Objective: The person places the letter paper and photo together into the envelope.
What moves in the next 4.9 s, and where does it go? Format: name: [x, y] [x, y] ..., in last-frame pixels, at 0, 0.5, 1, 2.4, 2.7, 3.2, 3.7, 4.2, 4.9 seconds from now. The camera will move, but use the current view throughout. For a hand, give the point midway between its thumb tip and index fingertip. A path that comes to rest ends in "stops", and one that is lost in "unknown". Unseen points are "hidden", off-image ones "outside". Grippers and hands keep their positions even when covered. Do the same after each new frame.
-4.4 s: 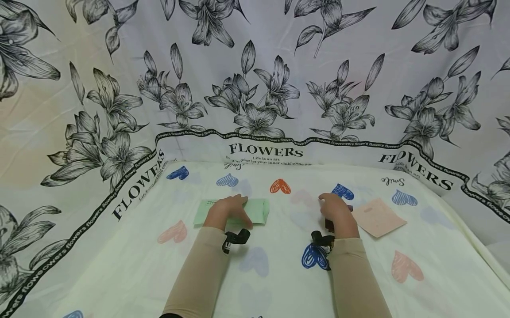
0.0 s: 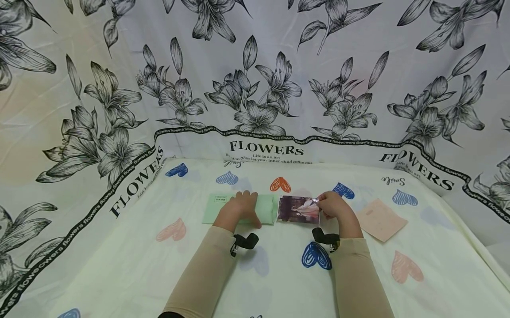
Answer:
dark purple photo: [299, 209] [295, 209] [293, 209] [291, 208] [289, 209] [287, 212] [284, 213] [280, 213] [275, 213]
right hand: [312, 205] [309, 204] [307, 201] [303, 202] [300, 201] [307, 208] [301, 213] [297, 216] [290, 216]

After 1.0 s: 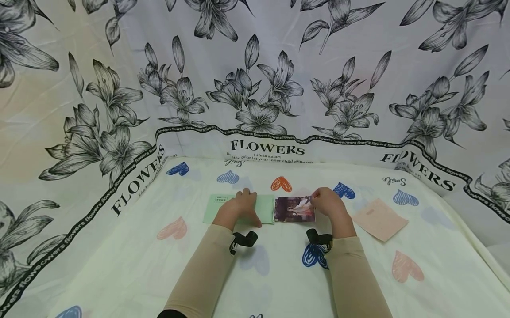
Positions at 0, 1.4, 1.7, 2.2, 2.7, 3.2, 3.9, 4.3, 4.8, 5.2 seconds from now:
dark purple photo: [294, 208] [292, 207] [290, 208] [288, 212] [285, 212] [281, 213] [276, 213] stops
right hand: [307, 201] [304, 202] [301, 200] [307, 207] [302, 213] [298, 216] [291, 215] [291, 217] [286, 217] [282, 217]

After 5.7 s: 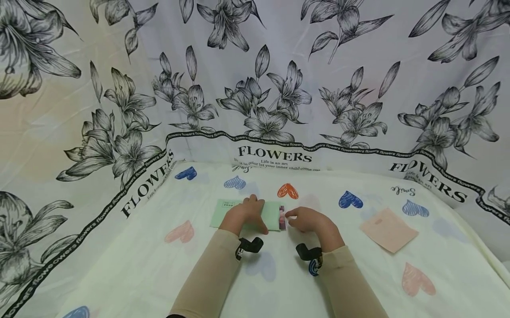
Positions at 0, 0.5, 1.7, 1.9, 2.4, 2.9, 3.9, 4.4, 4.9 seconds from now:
right hand: [282, 222] [280, 224] [280, 223] [279, 223] [277, 226] [275, 229] [291, 221] [307, 217] [317, 214]

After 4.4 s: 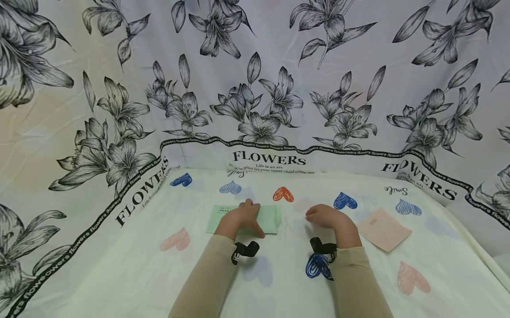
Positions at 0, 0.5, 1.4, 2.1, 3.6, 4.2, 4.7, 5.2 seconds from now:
folded pink letter paper: [383, 231] [383, 231] [383, 231] [383, 231] [379, 231] [374, 232] [358, 228] [349, 218]
right hand: [302, 219] [312, 216] [328, 211] [347, 215] [357, 225] [353, 218] [346, 216] [339, 204]

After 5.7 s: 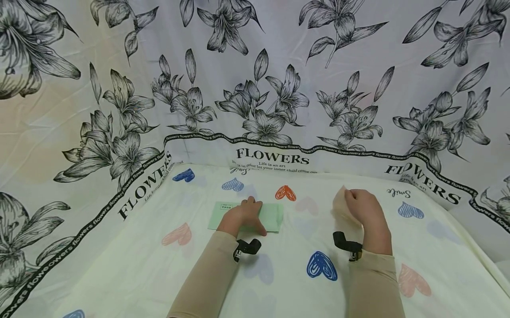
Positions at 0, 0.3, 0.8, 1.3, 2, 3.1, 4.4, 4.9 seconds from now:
folded pink letter paper: [345, 210] [342, 206] [338, 218] [341, 219] [337, 219] [320, 218] [307, 214] [302, 213]
right hand: [343, 194] [349, 187] [350, 199] [357, 206] [353, 213] [334, 216] [319, 213] [314, 211]

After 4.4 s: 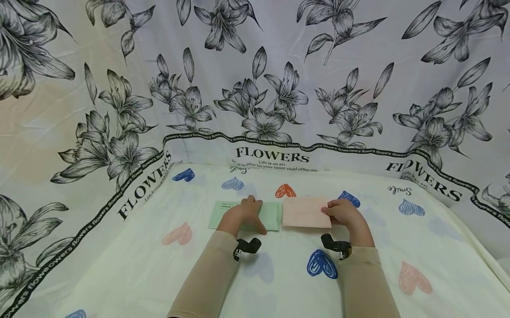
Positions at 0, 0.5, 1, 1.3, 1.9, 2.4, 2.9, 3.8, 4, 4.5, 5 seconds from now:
folded pink letter paper: [307, 213] [302, 212] [300, 213] [299, 214] [294, 216] [291, 218] [288, 216] [288, 215] [287, 213] stops
right hand: [319, 211] [314, 210] [312, 212] [311, 214] [307, 215] [307, 216] [302, 215] [299, 216] [300, 214] [296, 214] [290, 212]

